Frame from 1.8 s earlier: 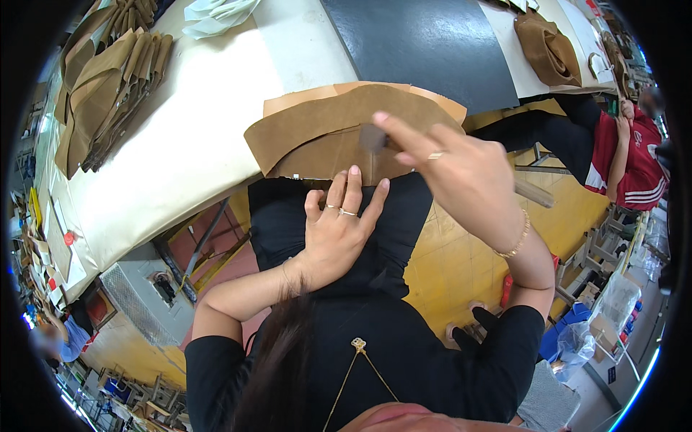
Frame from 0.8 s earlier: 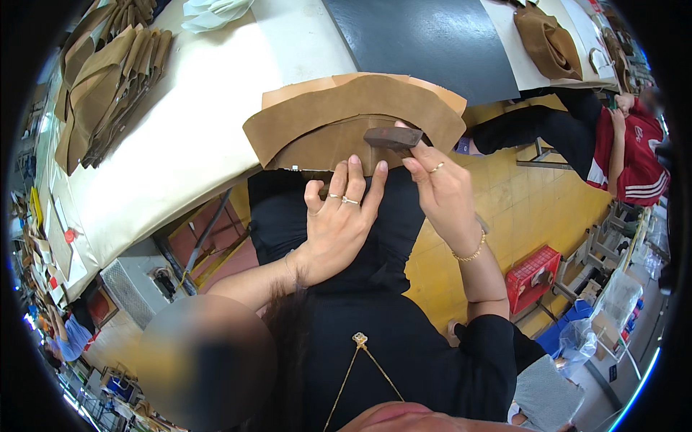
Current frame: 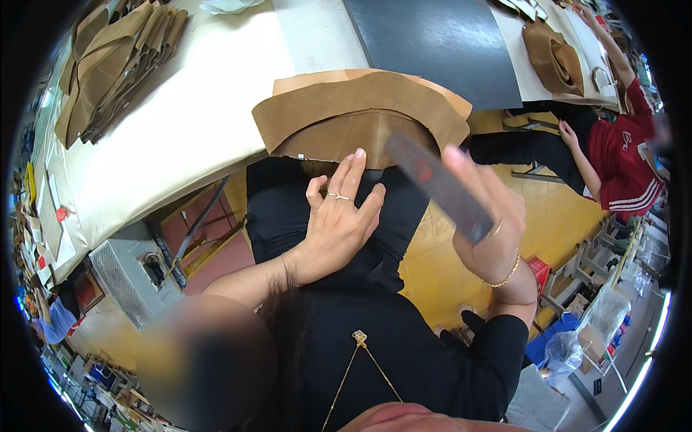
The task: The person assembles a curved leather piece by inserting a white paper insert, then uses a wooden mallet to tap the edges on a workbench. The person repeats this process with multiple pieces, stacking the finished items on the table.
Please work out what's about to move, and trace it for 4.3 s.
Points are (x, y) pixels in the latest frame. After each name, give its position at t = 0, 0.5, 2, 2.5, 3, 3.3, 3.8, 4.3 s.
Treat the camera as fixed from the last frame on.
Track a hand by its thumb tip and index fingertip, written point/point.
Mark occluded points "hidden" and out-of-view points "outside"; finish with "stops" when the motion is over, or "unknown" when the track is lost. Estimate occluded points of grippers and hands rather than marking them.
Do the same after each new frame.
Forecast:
wooden-handled hammer: (460, 205) (454, 165) (457, 118) (463, 143) (432, 181) (427, 193) (486, 70) (485, 63)
left hand: (369, 210)/(378, 190) (375, 210)/(382, 180) (377, 200)/(392, 163) (369, 201)/(390, 170) (362, 216)/(355, 197) (329, 159)/(341, 173) (339, 151)/(347, 138) (317, 132)/(347, 122)
right hand: (417, 192)/(412, 147) (410, 158)/(394, 118) (411, 104)/(400, 75) (434, 150)/(430, 110) (421, 184)/(416, 147) (415, 186)/(402, 164) (461, 47)/(468, 32) (450, 171)/(403, 188)

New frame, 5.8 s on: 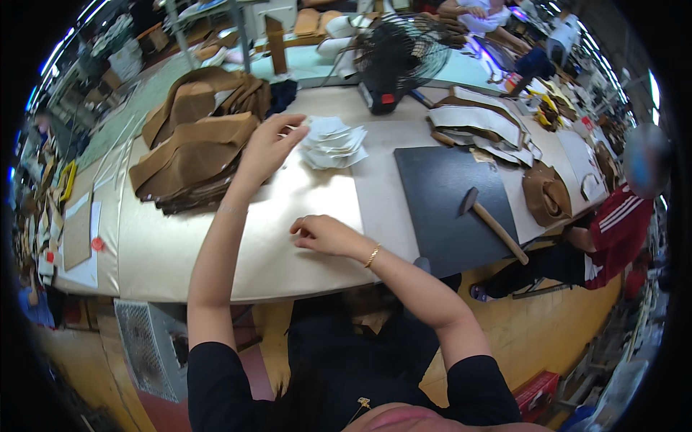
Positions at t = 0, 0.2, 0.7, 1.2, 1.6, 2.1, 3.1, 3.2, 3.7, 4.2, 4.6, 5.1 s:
wooden-handled hammer: (490, 221) (490, 221) (490, 221) (490, 221) (490, 221) (490, 221) (494, 227) (492, 227) (493, 227) (470, 295) (490, 297) (527, 240)
white-lined brown leather strip: (478, 121) (478, 121) (478, 121) (478, 121) (478, 121) (478, 121) (478, 121) (468, 117) (505, 101) (468, 216) (437, 239) (447, 225)
small white paper scrap: hidden hidden (308, 102) (97, 271) (118, 319) (122, 311) (147, 333) stops
left hand: (301, 127)/(297, 117) (325, 121)/(301, 111) (305, 107)/(294, 95) (91, 275)/(86, 268) (122, 325)/(113, 317) (122, 317)/(118, 313) (429, 133)/(421, 120) (416, 106)/(410, 113) (517, 79)/(514, 76) (429, 172)/(426, 166) (375, 206)/(370, 199) (396, 208)/(393, 197)
right hand: (297, 243)/(295, 233) (294, 249)/(288, 234) (284, 247)/(277, 233) (294, 235)/(290, 226) (297, 233)/(294, 227) (295, 237)/(292, 230) (462, 217)/(477, 200) (456, 215)/(472, 199) (457, 214)/(471, 200) (454, 284)/(456, 278) (491, 272)/(495, 276) (521, 227)/(529, 228)

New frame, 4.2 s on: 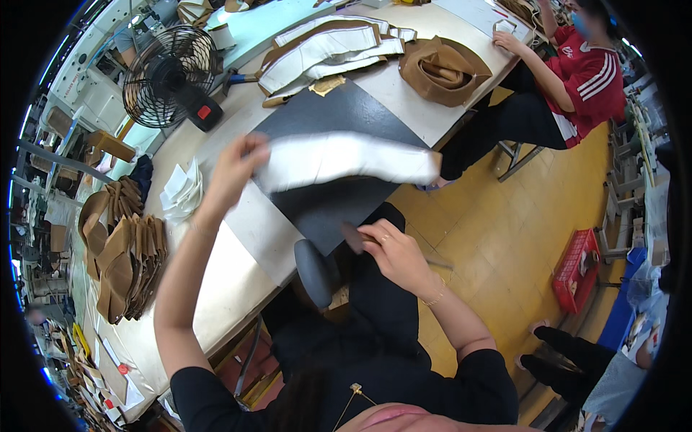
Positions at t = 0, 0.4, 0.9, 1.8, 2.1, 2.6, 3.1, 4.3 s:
wooden-handled hammer: (387, 248) (432, 228) (438, 142) (426, 144) (426, 144) (423, 151) (420, 162) (415, 167)
white-lined brown leather strip: (346, 160) (333, 201) (331, 182) (351, 186) (349, 191) (345, 188) (344, 188) (339, 189)
left hand: (266, 152)/(265, 146) (253, 211)/(252, 204) (263, 205)/(257, 195) (377, 145)/(379, 140) (376, 146)/(379, 141) (374, 152)/(375, 143) (360, 150)/(361, 149) (344, 163)/(344, 161)
right hand: (365, 243)/(366, 235) (418, 199)/(429, 199) (422, 132)/(437, 125) (401, 129)/(403, 110) (399, 125)/(400, 107) (396, 136)/(395, 118) (389, 145)/(387, 127) (377, 153)/(375, 132)

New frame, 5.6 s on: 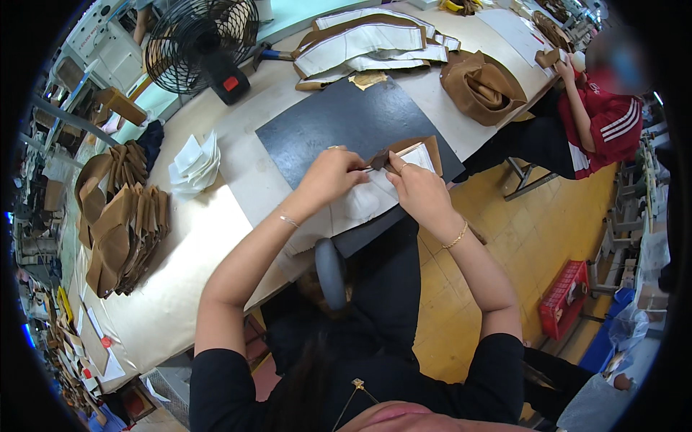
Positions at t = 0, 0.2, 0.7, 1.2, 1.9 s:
wooden-handled hammer: (419, 194) (424, 187) (413, 194) (410, 179) (443, 161)
white-lined brown leather strip: (359, 197) (358, 197) (358, 197) (359, 197) (372, 154)
left hand: (363, 176)/(359, 169) (355, 182)/(354, 176) (350, 190)/(349, 179) (350, 187)/(349, 180) (373, 133)/(367, 127)
right hand: (390, 176)/(388, 153) (387, 169)/(385, 143) (380, 181)/(377, 154) (383, 164)/(380, 137) (431, 149)/(434, 134)

